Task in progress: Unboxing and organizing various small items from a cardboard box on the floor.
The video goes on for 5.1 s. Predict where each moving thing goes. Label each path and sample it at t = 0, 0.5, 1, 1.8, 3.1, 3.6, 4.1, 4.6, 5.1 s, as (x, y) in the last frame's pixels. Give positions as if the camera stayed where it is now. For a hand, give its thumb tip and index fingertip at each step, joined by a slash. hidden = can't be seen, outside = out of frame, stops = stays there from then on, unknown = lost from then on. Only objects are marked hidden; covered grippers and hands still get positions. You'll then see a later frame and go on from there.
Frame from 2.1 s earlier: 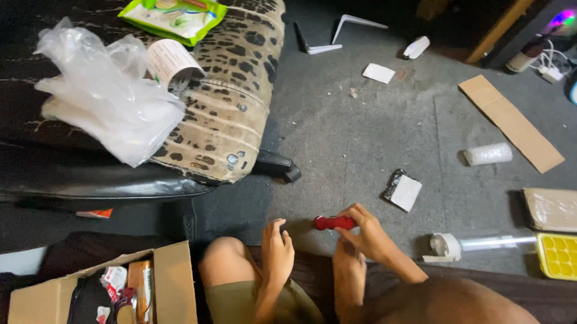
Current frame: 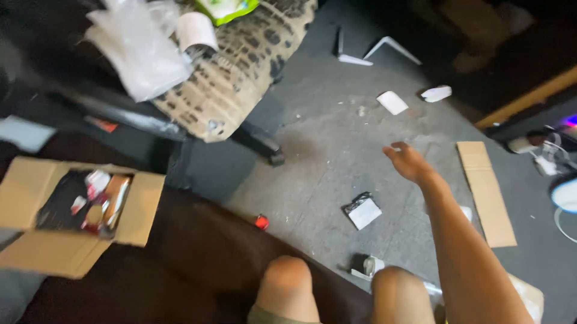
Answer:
red flashlight: (261, 221) (261, 221) (261, 221) (261, 221) (261, 221) (261, 221) (261, 221) (275, 202) (238, 177)
open cardboard box of snacks: (83, 207) (83, 207) (83, 207) (94, 247) (314, 189) (333, 140) (329, 117) (330, 104) (330, 104)
right hand: (385, 148)/(393, 145) (253, 146)/(259, 147) (110, 214)/(124, 210) (102, 237)/(101, 223) (369, 183)/(415, 166) (398, 141)/(407, 125) (378, 132)/(386, 121) (387, 155)/(383, 157) (374, 247)/(375, 238)

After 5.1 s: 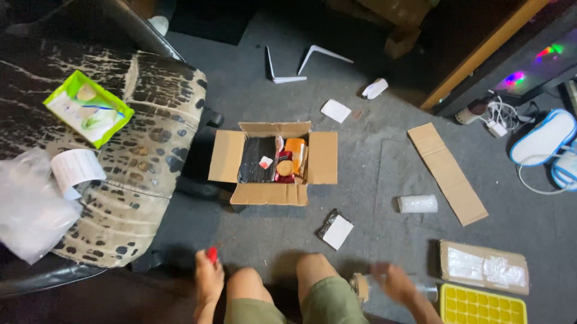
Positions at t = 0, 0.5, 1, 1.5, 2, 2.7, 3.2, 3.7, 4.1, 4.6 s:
red flashlight: (212, 257) (191, 286) (199, 281) stops
small black packet with white label: (335, 230) (335, 230) (335, 230) (343, 225) (359, 204) (391, 225) (387, 237) (351, 194) (283, 163) (286, 154)
clear plastic water bottle: (397, 290) (429, 321) (453, 308) stops
left hand: (217, 257)/(206, 249) (198, 285)/(183, 283) (192, 314)/(171, 309) (241, 303)/(236, 292) (304, 256)/(306, 249) (365, 224)/(357, 210) (371, 208)/(369, 199) (325, 194)/(318, 183) (268, 168)/(262, 163) (286, 173)/(281, 163)
right hand: (375, 278)/(373, 267) outside/(410, 297) (394, 253)/(396, 238) (339, 241)/(340, 222) (374, 217)/(367, 209) (421, 232)/(406, 225) (416, 229)/(416, 217) (356, 196)/(361, 190) (294, 174)/(286, 153) (295, 176)/(290, 163)

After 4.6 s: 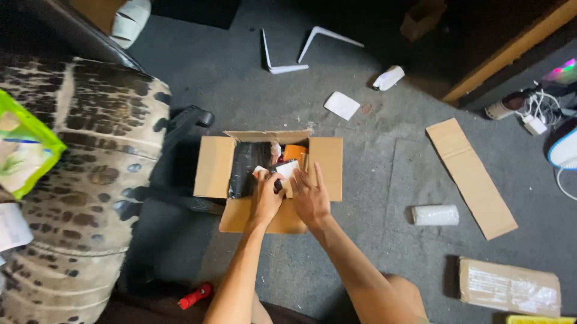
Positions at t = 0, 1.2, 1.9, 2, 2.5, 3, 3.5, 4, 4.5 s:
small black packet with white label: (286, 174) (295, 189) stops
bubble wrap strip: (435, 215) (410, 203) (435, 216) (436, 216) (433, 222) (430, 228) (433, 232) (425, 229) (426, 224)
left hand: (286, 190)/(281, 179) (364, 225)/(368, 215) (397, 209)/(391, 200) (400, 207)/(392, 195) (399, 211)/(395, 212) (442, 236)/(411, 203) (433, 229)/(418, 217) (418, 213)/(402, 209) (444, 255)/(416, 207)
right hand: (296, 193)/(292, 177) (415, 218)/(424, 196) (441, 244)/(456, 207) (441, 239)/(452, 209) (464, 215)/(435, 234) (462, 237)/(441, 212) (445, 237)/(427, 224) (448, 272)/(446, 237) (452, 253)/(447, 240)

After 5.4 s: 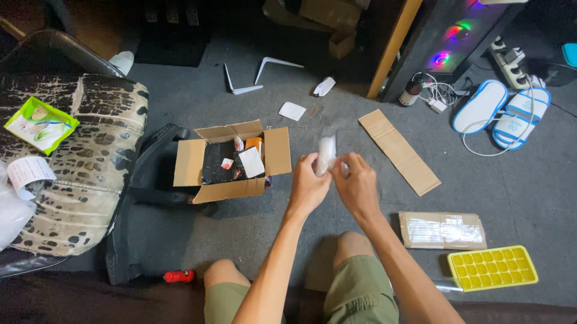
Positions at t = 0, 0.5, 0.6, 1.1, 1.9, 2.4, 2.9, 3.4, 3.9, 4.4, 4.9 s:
bubble wrap strip: (325, 155) (326, 154) (330, 152) (324, 151) (327, 152) (329, 156) (332, 155) (332, 154) (325, 155) (332, 137) (334, 144)
left hand: (330, 170)/(323, 157) (328, 169)/(319, 160) (332, 168)/(326, 163) (315, 169)/(309, 166) (301, 153)/(294, 147) (296, 158)/(287, 142) (302, 159)/(277, 146) (279, 153)/(279, 154) (269, 154)/(266, 151) (311, 170)/(311, 164) (324, 196)/(324, 187)
right hand: (335, 165)/(339, 163) (336, 169)/(334, 164) (341, 163)/(338, 159) (354, 147)/(353, 149) (365, 154)/(367, 146) (368, 160)/(372, 151) (372, 160)/(376, 148) (384, 159)/(389, 149) (379, 162)/(385, 151) (350, 149)/(346, 149) (333, 159)/(329, 159)

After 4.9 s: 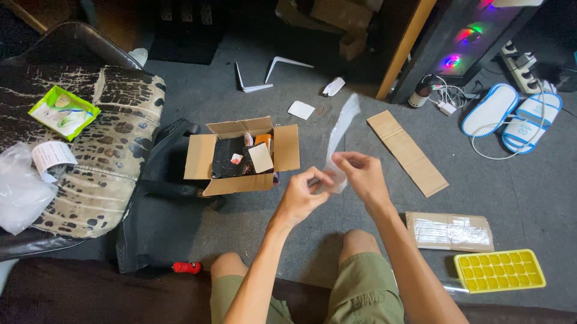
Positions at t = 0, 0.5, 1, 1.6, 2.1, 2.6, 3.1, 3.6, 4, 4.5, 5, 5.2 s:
bubble wrap strip: (340, 144) (313, 152) (311, 153) (318, 170) (310, 154) (313, 175) (294, 190) (278, 178) (279, 180) (270, 172) (276, 182) (277, 185)
left hand: (330, 195)/(330, 186) (315, 160)/(316, 167) (310, 158)/(312, 156) (308, 165)/(307, 159) (283, 157)/(301, 150) (300, 164)/(303, 158) (261, 169)/(259, 166) (251, 192)/(222, 168) (244, 189)/(240, 178) (246, 177)/(240, 164) (248, 181)/(248, 179) (256, 181)/(256, 183)
right hand: (338, 159)/(334, 159) (330, 174)/(330, 170) (323, 187)/(326, 182) (337, 169)/(337, 166) (329, 177)/(336, 168) (333, 174)/(340, 145) (332, 203)/(322, 186) (313, 164)/(317, 158) (307, 171)/(308, 158) (298, 177)/(297, 164) (295, 184)/(289, 179) (291, 182)/(290, 180)

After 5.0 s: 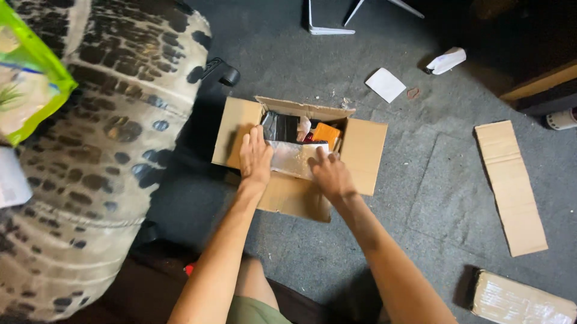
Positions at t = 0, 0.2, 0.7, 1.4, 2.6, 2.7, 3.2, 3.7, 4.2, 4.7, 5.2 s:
bubble wrap strip: (295, 159) (295, 161) (291, 159) (259, 138) stops
red rubber band: (413, 94) (413, 94) (413, 94) (413, 94) (401, 45) (409, 44) (435, 92) (436, 185) (427, 233) (421, 244) (430, 244)
left hand: (260, 152)/(260, 148) (270, 150)/(269, 151) (268, 159)/(266, 158) (375, 90)/(376, 60) (356, 115)/(370, 88) (358, 107)/(371, 85) (392, 111)/(407, 112) (391, 172)/(393, 172) (361, 176)/(361, 173) (351, 167)/(350, 162) (370, 175)/(365, 170)
right hand: (321, 174)/(314, 164) (315, 166)/(313, 163) (313, 172)/(316, 171) (401, 104)/(418, 79) (396, 71)/(396, 69) (400, 70)/(401, 69) (427, 116)/(422, 113) (413, 177)/(412, 167) (440, 209)/(468, 207) (445, 212)/(480, 223) (435, 202)/(464, 220)

